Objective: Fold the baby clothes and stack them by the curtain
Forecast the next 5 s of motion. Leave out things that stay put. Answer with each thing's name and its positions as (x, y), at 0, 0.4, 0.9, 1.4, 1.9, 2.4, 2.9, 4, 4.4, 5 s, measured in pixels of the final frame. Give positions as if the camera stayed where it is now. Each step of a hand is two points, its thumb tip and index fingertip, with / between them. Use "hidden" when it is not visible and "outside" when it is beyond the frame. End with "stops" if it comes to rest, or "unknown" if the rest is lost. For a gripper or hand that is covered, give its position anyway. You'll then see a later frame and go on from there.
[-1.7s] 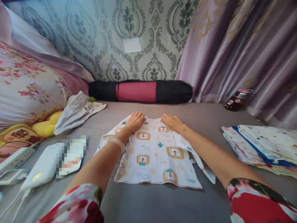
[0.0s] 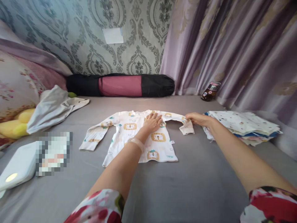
left hand: (161, 120)/(162, 116) (163, 121)/(163, 115) (163, 122)/(164, 118) (165, 125)/(166, 122) (165, 124)/(168, 123) (165, 126)/(169, 123) (164, 126)/(169, 125) (162, 125)/(160, 120) (146, 128)/(142, 121) (144, 128)/(140, 121)
right hand: (182, 118)/(183, 121) (187, 110)/(186, 110) (195, 117)/(190, 117) (181, 112)/(181, 110) (159, 112)/(158, 112) (160, 111)/(159, 112) (160, 110)/(159, 110) (177, 113)/(177, 112) (151, 111)/(149, 112) (149, 113)/(151, 109)

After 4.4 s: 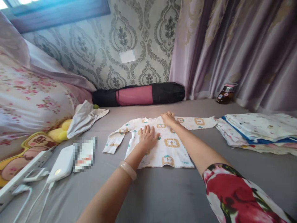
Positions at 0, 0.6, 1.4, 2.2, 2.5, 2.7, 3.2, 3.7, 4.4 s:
left hand: (159, 134)/(154, 128) (157, 134)/(152, 127) (130, 157)/(127, 148) (127, 160)/(125, 150) (156, 149)/(157, 145) (179, 149)/(180, 146) (192, 156)/(184, 142) (175, 176)/(179, 162) (111, 135)/(112, 135)
right hand: (163, 118)/(160, 118) (161, 119)/(163, 116) (181, 181)/(170, 175) (188, 161)/(198, 166) (184, 132)/(182, 132) (182, 129)/(177, 129) (180, 127)/(177, 127) (162, 133)/(162, 127) (147, 122)/(147, 119)

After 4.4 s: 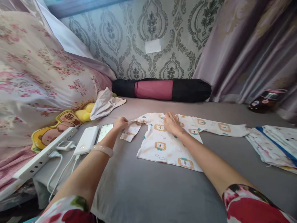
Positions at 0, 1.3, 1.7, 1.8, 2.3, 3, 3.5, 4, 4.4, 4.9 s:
left hand: (128, 124)/(128, 124) (132, 121)/(130, 119) (123, 113)/(121, 111) (121, 111)/(120, 109) (126, 114)/(122, 110) (137, 120)/(137, 117) (139, 121)/(137, 118) (154, 131)/(153, 123) (172, 135)/(170, 128) (181, 122)/(179, 118)
right hand: (165, 118)/(165, 115) (147, 120)/(149, 115) (147, 120)/(150, 114) (147, 120)/(150, 114) (147, 120)/(149, 115) (148, 126)/(146, 122) (142, 133)/(141, 128) (174, 145)/(173, 135) (178, 147)/(178, 136) (179, 147)/(178, 136)

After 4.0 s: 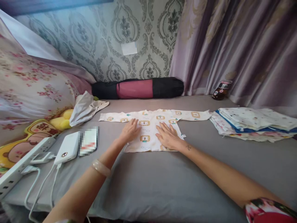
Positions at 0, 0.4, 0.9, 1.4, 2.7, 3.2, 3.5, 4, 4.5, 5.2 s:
left hand: (139, 127)/(137, 120) (155, 127)/(153, 122) (162, 115)/(161, 112) (176, 119)/(173, 114) (179, 120)/(173, 112) unknown
right hand: (156, 135)/(155, 127) (160, 136)/(160, 128) (160, 136)/(160, 127) (167, 142)/(163, 135) (196, 91)/(196, 90) (168, 98)/(167, 99) (168, 101)/(168, 101) (158, 105)/(158, 104) (146, 107)/(143, 114) (157, 110)/(158, 108)

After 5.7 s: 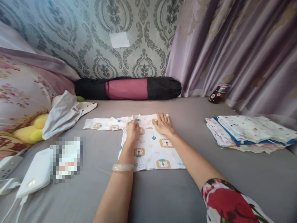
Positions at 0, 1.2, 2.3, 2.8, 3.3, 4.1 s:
left hand: (137, 125)/(139, 120) (137, 124)/(137, 120) (136, 123)/(138, 122) (127, 121)/(128, 117) (93, 127)/(94, 127) (89, 120)/(94, 120)

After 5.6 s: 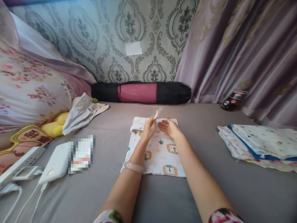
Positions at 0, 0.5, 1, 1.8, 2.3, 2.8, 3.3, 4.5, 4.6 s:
left hand: (156, 120)/(159, 116) (153, 124)/(153, 120) (137, 131)/(138, 123) (135, 125)/(135, 127) (141, 122)/(139, 120) (156, 126)/(154, 121) (150, 125)/(147, 120) (148, 127)/(146, 120) (150, 127)/(150, 120)
right hand: (167, 118)/(162, 120) (163, 124)/(163, 121) (165, 123)/(165, 121) (169, 124)/(167, 123) (170, 122)/(168, 118) (158, 128)/(158, 122) (161, 124)/(161, 123) (164, 127)/(162, 122) (163, 127)/(160, 122)

